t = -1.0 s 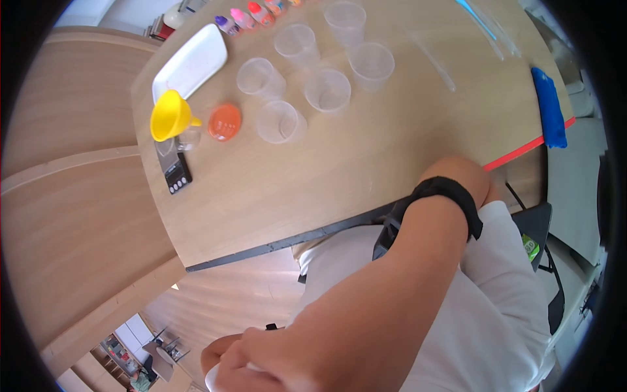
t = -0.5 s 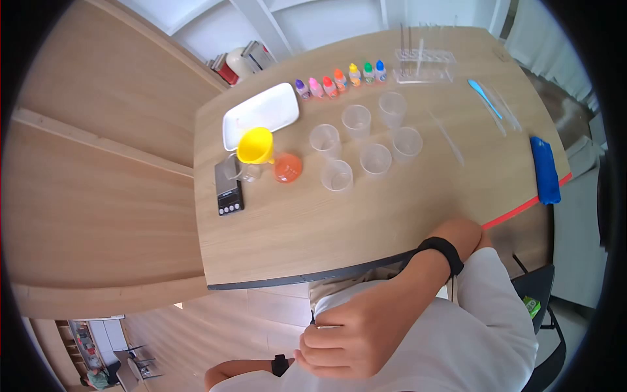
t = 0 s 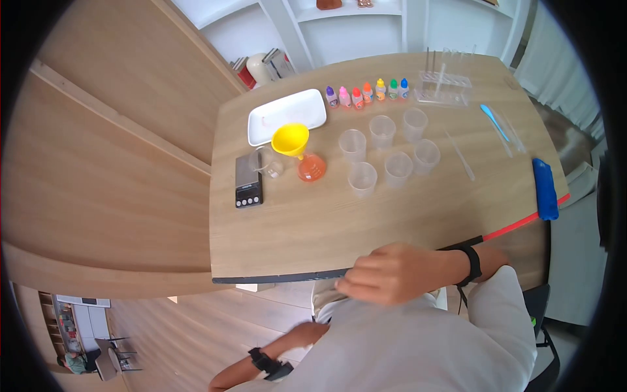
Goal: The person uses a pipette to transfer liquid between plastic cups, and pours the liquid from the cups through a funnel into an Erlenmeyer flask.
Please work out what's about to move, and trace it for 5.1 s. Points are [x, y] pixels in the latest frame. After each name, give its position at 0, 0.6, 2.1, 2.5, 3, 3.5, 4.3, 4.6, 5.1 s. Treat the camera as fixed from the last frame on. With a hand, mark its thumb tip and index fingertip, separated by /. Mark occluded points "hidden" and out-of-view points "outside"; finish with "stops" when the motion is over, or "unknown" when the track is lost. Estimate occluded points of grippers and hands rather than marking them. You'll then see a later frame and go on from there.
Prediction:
yellow plastic funnel: [291, 141] [291, 141] [292, 138] [289, 135] [291, 130] [245, 140] [250, 153] stops
clear plastic pipette: [461, 157] [461, 157] [461, 157] [461, 157] [461, 157] [461, 157] [461, 157] [461, 157] [459, 106]
left hand: [330, 322]/[327, 328] [274, 200]/[291, 206] [224, 161]/[230, 155] [220, 161]/[228, 155] [222, 161]/[229, 155] [225, 160]/[231, 155] [233, 165]/[234, 154] [262, 163]/[259, 149] [300, 167]/[275, 149]
right hand: [365, 283]/[351, 281] [421, 211]/[422, 193] [290, 159]/[275, 114] [288, 150]/[274, 111] [295, 144]/[278, 111] [248, 156]/[233, 118] [435, 100]/[442, 76] [471, 167]/[482, 161] [476, 135]/[478, 135]

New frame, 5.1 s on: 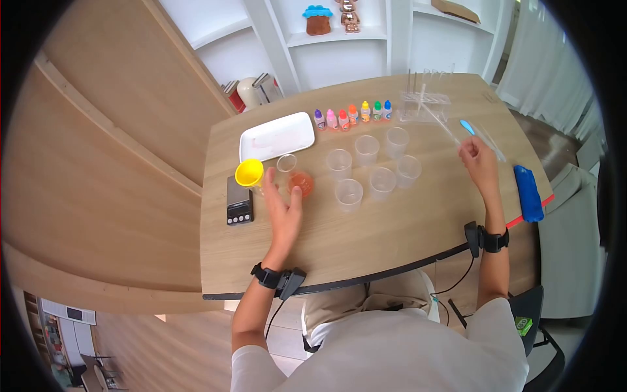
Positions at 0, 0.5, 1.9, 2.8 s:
clear plastic pipette: [442, 123] [338, 112] [283, 163] [306, 137]
left hand: [295, 186]/[272, 169] [300, 173]/[280, 164] [301, 181]/[289, 163] [305, 181]/[294, 164]
right hand: [459, 149]/[461, 149] [378, 101]/[378, 92] [289, 160]/[289, 160] [321, 108]/[324, 116]

